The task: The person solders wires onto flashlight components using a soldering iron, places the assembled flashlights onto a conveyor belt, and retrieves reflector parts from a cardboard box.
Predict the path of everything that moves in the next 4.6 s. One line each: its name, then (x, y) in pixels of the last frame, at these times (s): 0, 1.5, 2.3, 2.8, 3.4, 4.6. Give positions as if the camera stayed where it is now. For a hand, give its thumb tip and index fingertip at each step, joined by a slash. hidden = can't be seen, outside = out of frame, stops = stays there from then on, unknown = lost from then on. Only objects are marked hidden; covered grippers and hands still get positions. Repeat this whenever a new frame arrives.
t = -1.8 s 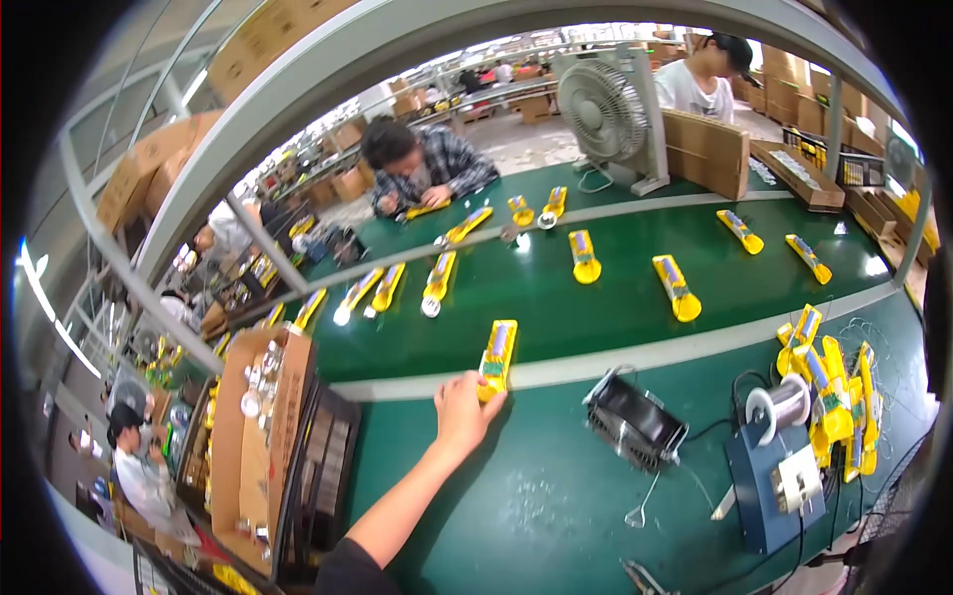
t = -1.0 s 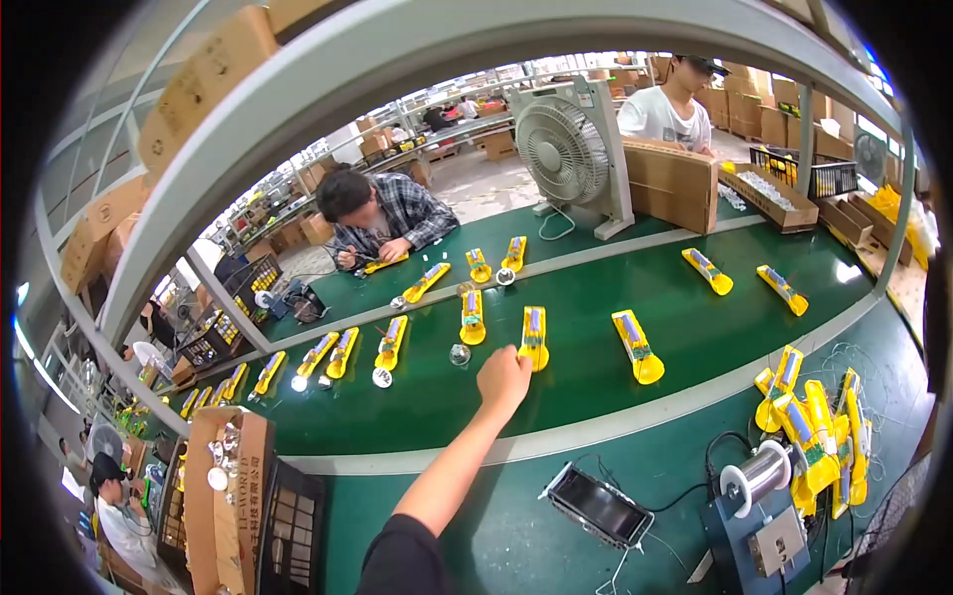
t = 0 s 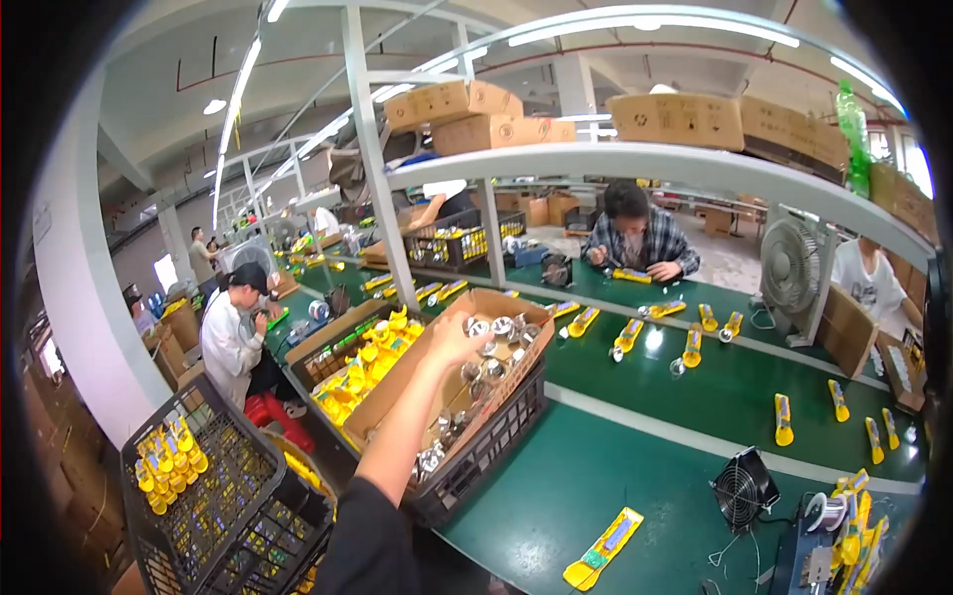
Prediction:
silver reflector with wires: (476, 327) (552, 483) (550, 482) (540, 503) stops
left hand: (492, 339)/(469, 318) (551, 523)/(554, 500) (562, 508)/(560, 506) (567, 485)/(567, 485) (564, 565)/(570, 559) (580, 578)/(573, 574)
right hand: outside outside outside outside outside (644, 594)/outside

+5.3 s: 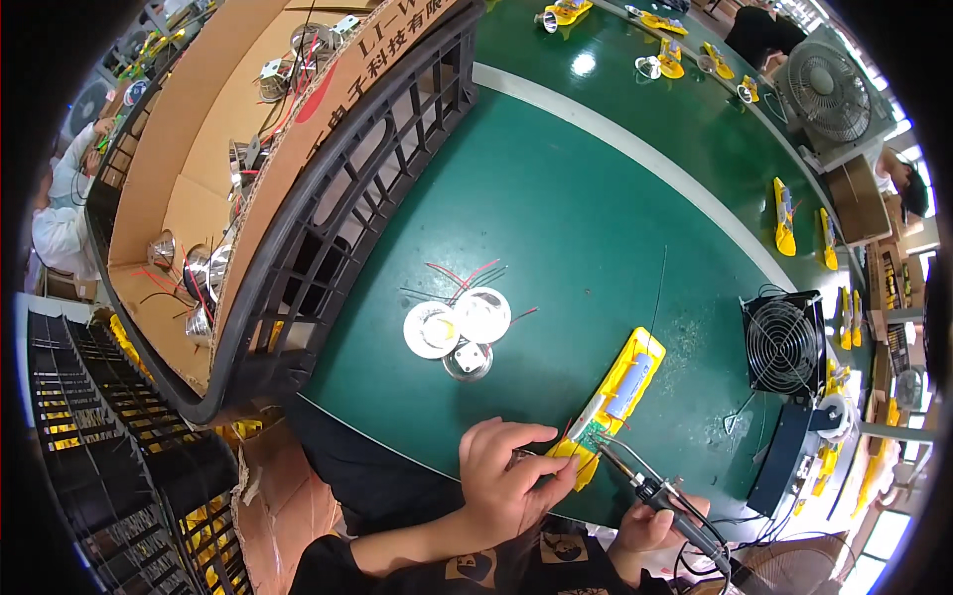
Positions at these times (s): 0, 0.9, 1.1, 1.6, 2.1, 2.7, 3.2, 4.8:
soldering iron: (670, 509) (672, 510) (671, 509) (677, 511) (690, 514) (687, 513) (681, 513) (676, 516)
right hand: (668, 514)/(672, 499) (667, 514)/(674, 502) (665, 515)/(674, 502) (676, 518)/(677, 504) (696, 521)/(696, 506) (695, 516)/(686, 507) (686, 519)/(683, 507) (670, 518)/(669, 508)

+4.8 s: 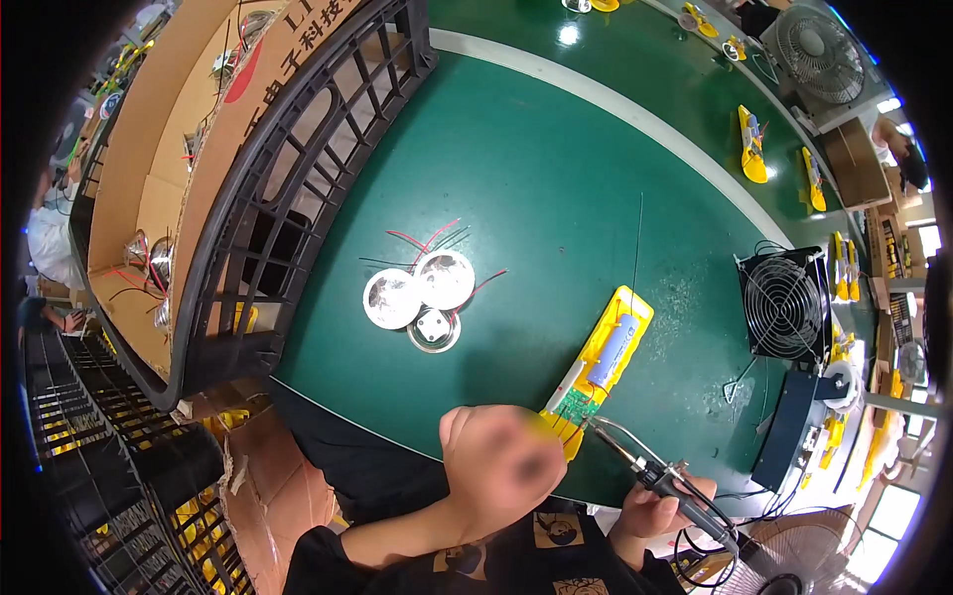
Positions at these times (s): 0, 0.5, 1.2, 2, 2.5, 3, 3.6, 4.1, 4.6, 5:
yellow flashlight body with battery: (599, 370) (599, 370) (599, 370) (590, 385) (616, 190) (657, 32) (641, 22) stops
yellow flashlight body with battery: (752, 144) (752, 144) (752, 144) (752, 144) (752, 144) (752, 144) (728, 187) (581, 385) (570, 389) (570, 389)
soldering iron: (675, 494) (670, 487) (671, 490) (685, 490) (684, 482) (688, 479) (692, 476) (702, 472) stops
silver reflector with wires: hidden (520, 461) (523, 461) (506, 471) (578, 286) (620, 126) (634, 41) stops
left hand: (545, 445)/(540, 447) (543, 443)/(541, 447) (545, 444)/(541, 446) (544, 455)/(536, 450) (620, 260)/(599, 226) (683, 51)/(674, 29) (672, 191)/(656, 187) (512, 424)/(531, 418) (427, 218)/(422, 209) (437, 244)/(438, 239)
right hand: (667, 496)/(666, 485) (666, 497)/(673, 476) (673, 501)/(667, 485) (690, 499)/(690, 484) (683, 493)/(685, 480) (697, 485)/(691, 475) (693, 481)/(691, 476) (704, 470)/(704, 464) (712, 465)/(709, 461) (714, 468)/(710, 462)

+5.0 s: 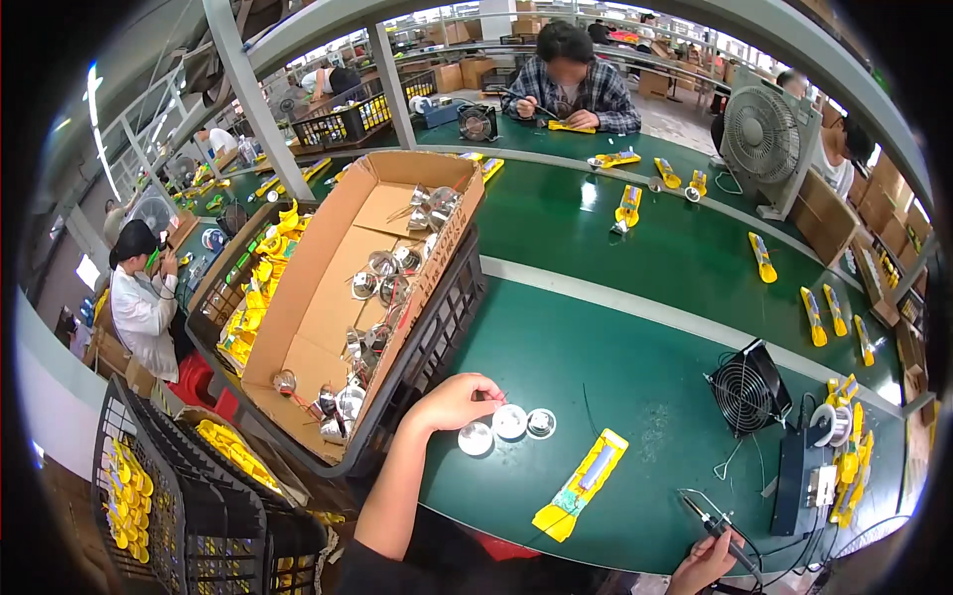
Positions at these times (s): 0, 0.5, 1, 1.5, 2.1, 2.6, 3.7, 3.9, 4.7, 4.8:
soldering iron: (722, 537) (729, 542) (666, 553) (651, 546) (651, 547) (648, 545) (655, 549) (652, 545) (683, 559) (690, 558)
silver reflector with wires: (475, 437) (498, 481) (524, 526) (530, 526) (531, 526) (530, 527) (535, 526) (533, 527) (526, 529) (524, 530)
left hand: (498, 407)/(498, 404) (496, 484)/(492, 480) (548, 519)/(545, 515) (557, 520)/(549, 517) (557, 520)/(548, 519) (556, 518)/(550, 518) (553, 519)/(547, 519) (550, 517)/(546, 515) (541, 520)/(538, 517) (536, 526)/(534, 519)
right hand: (727, 533)/(723, 530) (736, 540)/(732, 532) (661, 552)/(667, 543) (641, 550)/(652, 543) (640, 549)/(648, 549) (639, 545)/(649, 543) (645, 553)/(651, 548) (642, 551)/(653, 539) (678, 559)/(688, 551) (686, 556)/(695, 549)

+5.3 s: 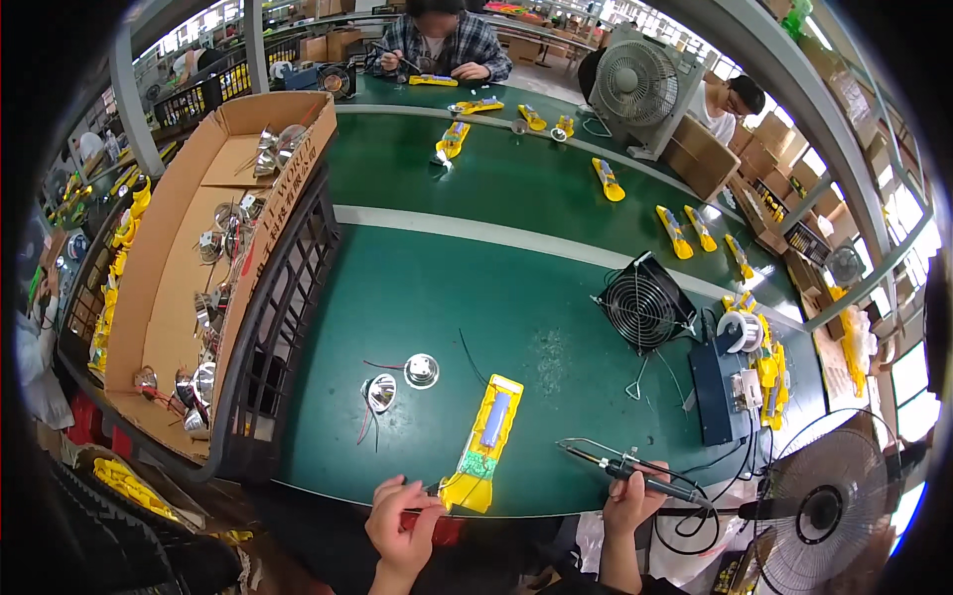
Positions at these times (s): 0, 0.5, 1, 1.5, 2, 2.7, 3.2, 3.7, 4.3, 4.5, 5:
yellow flashlight body with battery: (484, 442) (484, 442) (484, 442) (484, 442) (484, 442) (484, 442) (484, 442) (484, 447) (488, 210) (482, 160) (481, 142)
soldering iron: (640, 476) (644, 476) (601, 482) (588, 474) (588, 472) (602, 472) (623, 472) (639, 476) (659, 465) stops
silver reflector with wires: hidden hidden hidden hidden hidden hidden hidden (454, 524) (456, 305) (458, 251) (462, 164)
left hand: (442, 501)/(437, 489) (451, 497)/(449, 492) (470, 502)/(464, 501) (471, 504)/(466, 504) (475, 503)/(465, 501) (473, 502)/(465, 499) (469, 498)/(469, 495) (476, 513)/(467, 500) (503, 236)/(490, 214) (496, 181)/(488, 162) (573, 181)/(558, 184)
right hand: (637, 473)/(642, 468) (644, 471)/(646, 464) (595, 491)/(602, 475) (587, 480)/(593, 464) (582, 478)/(592, 461) (606, 475)/(608, 464) (627, 474)/(629, 464) (637, 475)/(640, 466) (658, 475)/(662, 471) (662, 473)/(658, 469) (666, 477)/(661, 471)

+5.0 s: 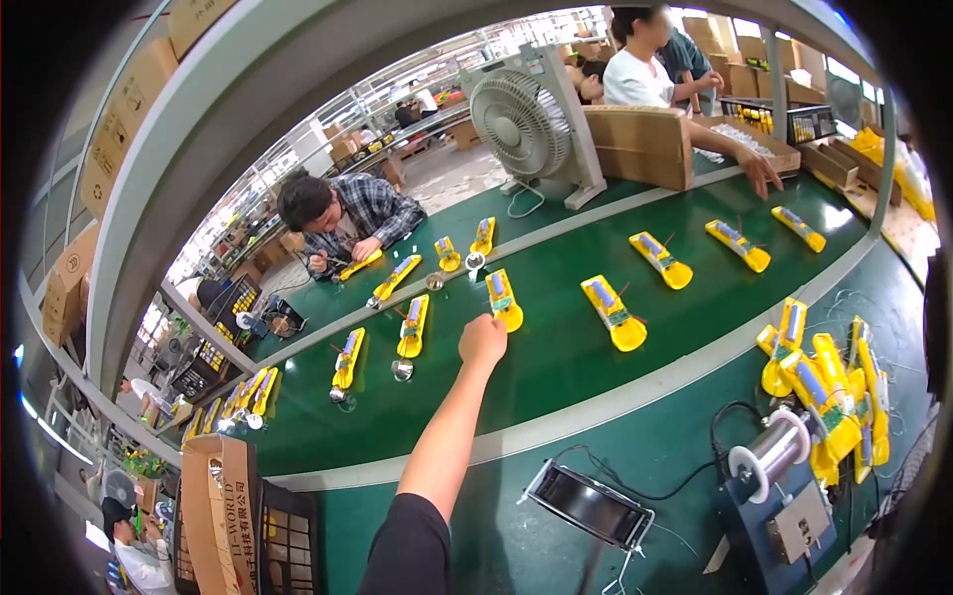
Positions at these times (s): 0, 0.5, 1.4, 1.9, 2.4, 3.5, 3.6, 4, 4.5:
yellow flashlight body with battery: (503, 300) (452, 481) outside stops
silver reflector with wires: outside outside outside (382, 591) hidden outside stops
left hand: (506, 316)/(496, 327) (429, 500)/(445, 465) outside outside outside outside stops

